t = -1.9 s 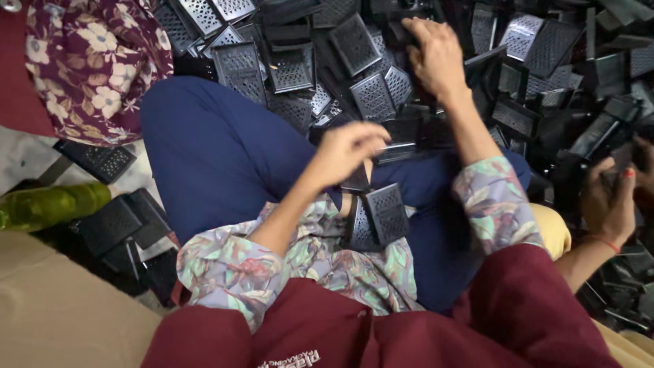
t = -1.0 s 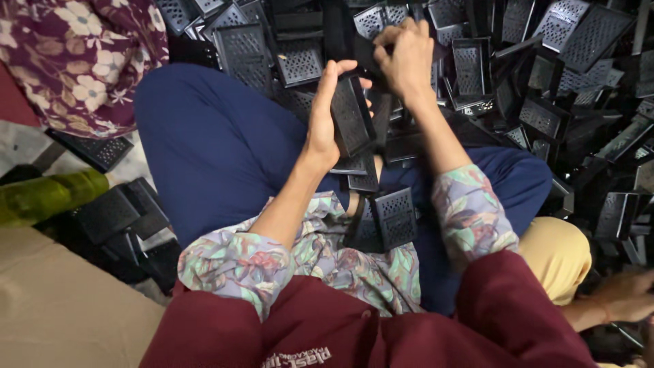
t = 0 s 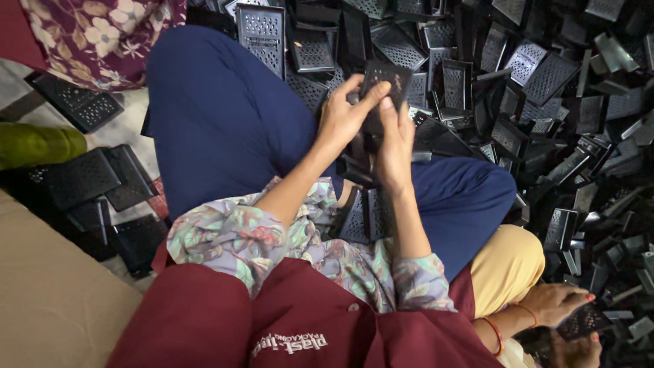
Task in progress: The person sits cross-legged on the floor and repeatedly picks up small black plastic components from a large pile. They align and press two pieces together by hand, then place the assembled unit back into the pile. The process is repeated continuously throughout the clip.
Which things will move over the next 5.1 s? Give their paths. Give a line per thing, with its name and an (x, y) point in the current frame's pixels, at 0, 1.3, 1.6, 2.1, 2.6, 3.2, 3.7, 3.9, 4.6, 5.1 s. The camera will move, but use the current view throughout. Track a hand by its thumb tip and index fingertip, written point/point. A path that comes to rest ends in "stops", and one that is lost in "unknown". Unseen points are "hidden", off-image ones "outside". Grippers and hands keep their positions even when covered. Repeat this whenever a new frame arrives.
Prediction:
black plastic grater tray: (370, 121) hidden hidden hidden (384, 117) (379, 123) (386, 118) (382, 115) (370, 121) (435, 157)
black plastic grater plate: (385, 87) (351, 66) (363, 56) (392, 103) (388, 124) (381, 125) (388, 118) (383, 116) (375, 120) (439, 154)
left hand: (383, 90)/(373, 85) (373, 62)/(367, 59) (384, 39)/(379, 52) (392, 63)/(393, 86) (380, 73)/(387, 90) (373, 86)/(386, 105) (378, 85)/(389, 102) (375, 84)/(386, 101) (340, 68)/(362, 86) (400, 132)/(388, 135)
right hand: (388, 109)/(383, 90) (358, 43)/(357, 17) (383, 38)/(382, 13) (398, 113)/(399, 85) (398, 136)/(397, 118) (387, 147)/(391, 112) (390, 140)/(394, 104) (388, 140)/(392, 104) (381, 146)/(399, 118) (457, 162)/(460, 157)

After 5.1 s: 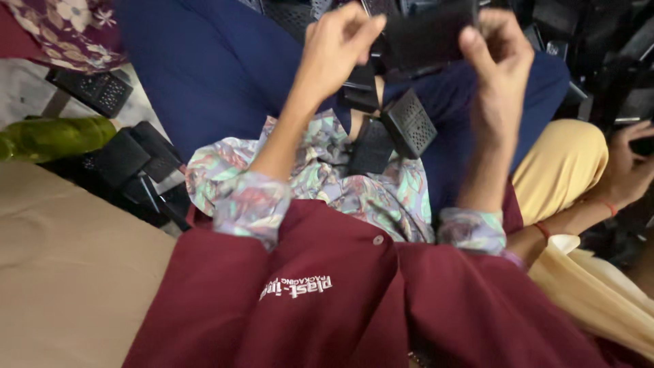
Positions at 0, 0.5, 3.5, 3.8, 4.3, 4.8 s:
black perforated plastic grater: (410, 124) (390, 151) hidden hidden hidden hidden
black rectangular plastic grater: hidden hidden hidden (409, 51) (342, 58) hidden
left hand: (380, 20)/(371, 32) (367, 139)/(370, 111) (297, 21)/(311, 14) (312, 21)/(330, 17) (312, 29)/(340, 18) (113, 169)/(107, 160)
right hand: (454, 41)/(460, 35) (401, 133)/(397, 115) (319, 107)/(293, 79) (412, 53)/(414, 46) (392, 35)/(381, 42) (343, 38)/(356, 18)

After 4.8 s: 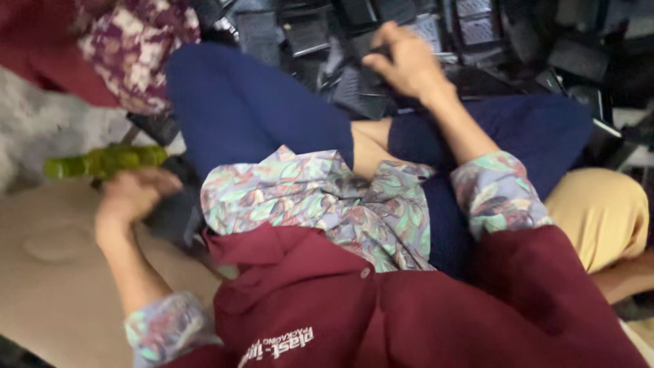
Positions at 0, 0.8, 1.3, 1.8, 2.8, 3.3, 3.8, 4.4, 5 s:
black plastic grater case: hidden hidden hidden (329, 84) (316, 104) (312, 110) (323, 99) (393, 186) (373, 196)

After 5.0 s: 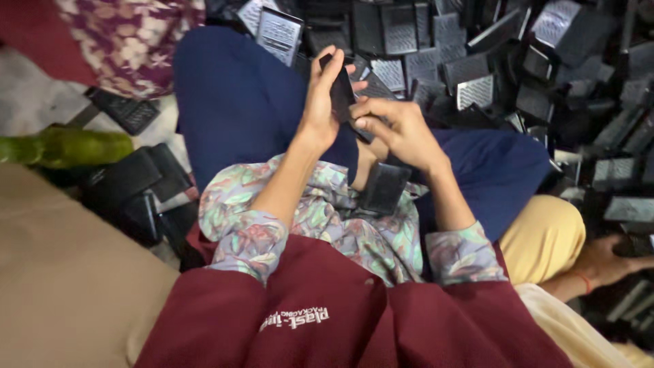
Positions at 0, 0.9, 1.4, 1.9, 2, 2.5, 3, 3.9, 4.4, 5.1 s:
black plastic grater case: (385, 188) (385, 188) (385, 188) (385, 188) (376, 200) (378, 172) hidden hidden hidden hidden
black plastic grater case: (342, 94) (344, 100) (332, 92) (409, 117) (413, 140) (394, 118) hidden hidden hidden hidden
black plastic grater piece: hidden hidden hidden hidden hidden hidden hidden (388, 10) (367, 106) (363, 100)
left hand: (331, 60)/(333, 53) (325, 59)/(351, 70) (297, 48)/(323, 59) (385, 161)/(375, 138) (386, 184)/(381, 158) (343, 68)/(368, 69) (345, 64)/(363, 63) (351, 79)/(361, 78) (367, 78)/(376, 78) (377, 94)/(365, 80)
right hand: (363, 114)/(362, 104) (343, 109)/(352, 83) (337, 116)/(343, 86) (429, 104)/(424, 98) (422, 109)/(414, 121) (400, 111)/(392, 85) (248, 180)/(227, 141) (389, 44)/(395, 17) (382, 107)/(378, 105) (419, 60)/(450, 21)

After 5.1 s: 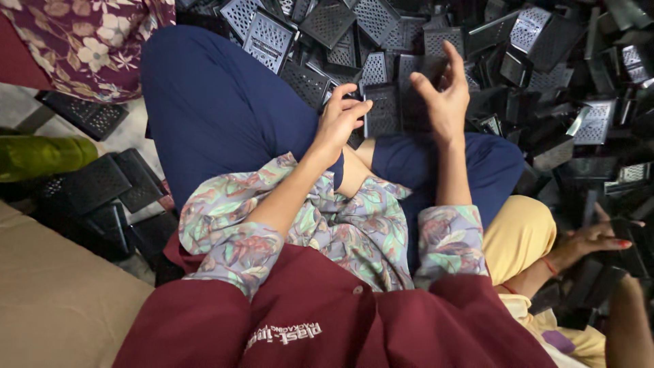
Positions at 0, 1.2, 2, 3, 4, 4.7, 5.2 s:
black plastic grater plate: hidden (365, 77) (347, 76) (336, 105) (353, 131) (327, 132) hidden
black plastic grater tray: hidden hidden hidden (350, 133) (363, 153) (385, 142) (453, 137)
left hand: (367, 103)/(354, 87) (348, 77)/(355, 71) (346, 48)/(349, 55) (327, 58)/(341, 70) (349, 84)/(368, 81) (318, 79)/(339, 83) (118, 97)/(110, 89)
right hand: (410, 70)/(440, 33) (361, 102)/(382, 60) (360, 98)/(355, 56) (347, 132)/(350, 96) (360, 135)/(365, 100) (399, 118)/(389, 87) (473, 109)/(457, 80)

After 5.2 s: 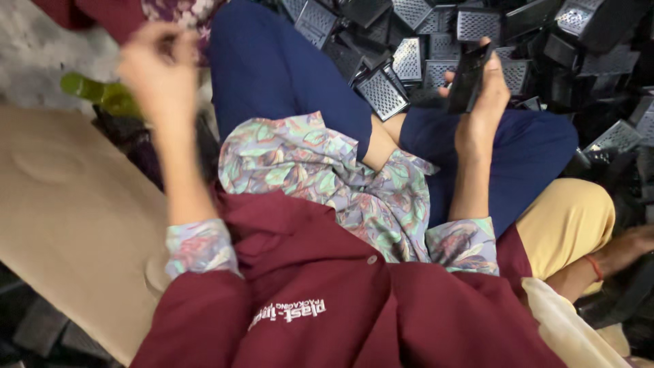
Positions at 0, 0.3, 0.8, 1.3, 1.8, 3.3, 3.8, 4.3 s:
black plastic grater tray: (468, 79) (452, 83) (404, 78) (416, 85) (387, 87) (395, 162) stops
black plastic grater piece: hidden hidden hidden hidden hidden (441, 39) (428, 61) (508, 24)
left hand: (188, 37)/(184, 32) (380, 56)/(377, 46) (381, 78)/(381, 67) (381, 39)/(409, 46) (376, 45)/(403, 64) (403, 65)/(400, 63) unknown
right hand: (496, 62)/(481, 39) (482, 63)/(468, 46) (416, 80)/(411, 64) (423, 73)/(399, 63) (389, 81)/(398, 58) (435, 68)/(443, 22) (419, 82)/(442, 25) (483, 38)/(513, 13)

